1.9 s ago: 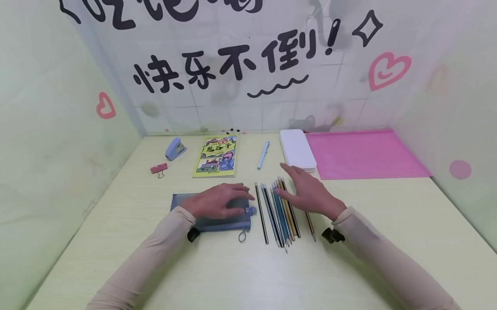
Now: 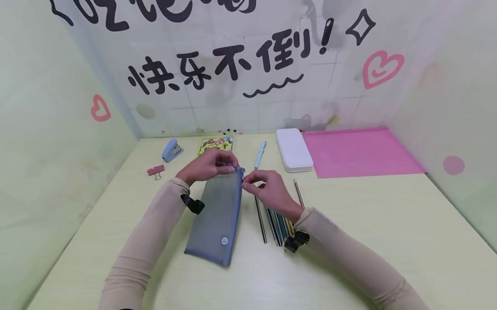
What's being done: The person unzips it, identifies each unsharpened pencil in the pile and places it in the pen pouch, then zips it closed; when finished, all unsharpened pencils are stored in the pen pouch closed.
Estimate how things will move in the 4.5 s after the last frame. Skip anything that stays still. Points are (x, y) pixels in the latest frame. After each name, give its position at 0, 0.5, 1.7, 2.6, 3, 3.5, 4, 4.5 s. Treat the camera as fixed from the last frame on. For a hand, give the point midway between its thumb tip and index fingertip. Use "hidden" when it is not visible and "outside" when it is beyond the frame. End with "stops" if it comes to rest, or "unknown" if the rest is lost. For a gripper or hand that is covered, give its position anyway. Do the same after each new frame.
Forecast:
blue mesh pen pouch: (216, 215) (220, 210) (224, 193) (233, 196) (223, 207) (221, 219) (223, 217) (225, 219)
black and white striped pencil: (260, 216) (260, 216) (260, 216) (260, 216) (260, 216) (260, 216) (262, 218) (257, 199)
left hand: (237, 170) (234, 164) (217, 150) (226, 162) (224, 180) (230, 190) (232, 188) (235, 190)
right hand: (242, 186) (242, 195) (245, 227) (251, 221) (252, 214) (255, 207) (258, 209) (252, 194)

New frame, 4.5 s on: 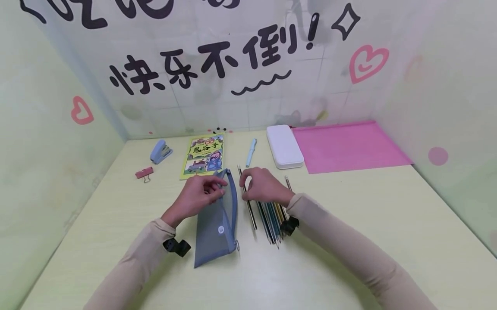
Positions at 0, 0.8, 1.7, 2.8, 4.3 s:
blue mesh pen pouch: (217, 220) (226, 213) (227, 213) (220, 215) (218, 218)
black and white striped pencil: (248, 199) (235, 192) (235, 190) hidden hidden
left hand: (226, 190) (227, 180) (227, 178) (227, 184) (227, 187)
right hand: (243, 194) (232, 188) (231, 199) (261, 199) (256, 207)

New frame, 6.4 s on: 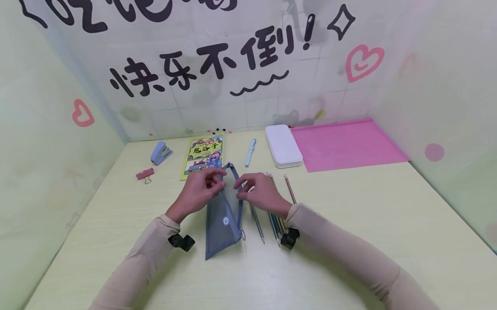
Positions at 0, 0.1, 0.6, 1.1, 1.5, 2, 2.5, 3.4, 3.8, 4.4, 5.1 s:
yellow pencil: (281, 215) (281, 215) (281, 215) (281, 215) (281, 215) (280, 214) (280, 213) (239, 192) hidden hidden hidden
yellow pencil: (287, 215) (287, 215) (287, 215) (287, 215) (287, 215) (287, 215) (287, 215) (287, 215) (287, 215) (287, 215) (285, 204)
right hand: (237, 194) (244, 194) (270, 202) (272, 205) (273, 204) (272, 205) (271, 204) (237, 187) (233, 199) (267, 191) (281, 202)

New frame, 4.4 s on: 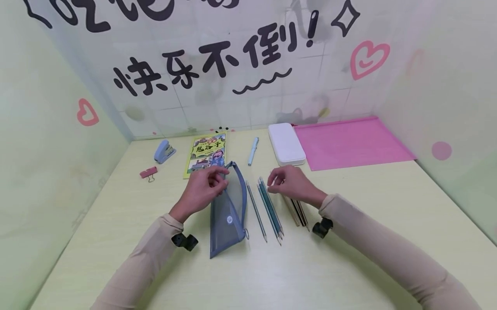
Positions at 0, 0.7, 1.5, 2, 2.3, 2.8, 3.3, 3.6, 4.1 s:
yellow pencil: (290, 208) (286, 203) (270, 192) (246, 182) (240, 189) (237, 197) hidden hidden hidden
black and gold striped pencil: (296, 208) (296, 208) (296, 208) (296, 208) (296, 208) (296, 208) (296, 208) (294, 201) (287, 202)
right hand: (269, 190) (284, 201) (267, 192) (244, 181) (237, 190) (237, 197) (273, 185) (286, 192) (283, 195)

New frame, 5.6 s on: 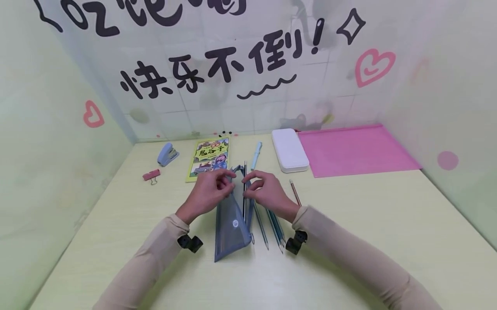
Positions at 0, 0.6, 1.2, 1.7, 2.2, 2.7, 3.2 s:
blue mesh pen pouch: (232, 215) (233, 214) (235, 210) (232, 212) (230, 203) (226, 212) (216, 222)
left hand: (235, 184) (235, 182) (233, 180) (227, 209) (231, 247) (224, 258) (207, 277)
right hand: (243, 189) (243, 197) (249, 241) (242, 236) (235, 237) (231, 218) (236, 186)

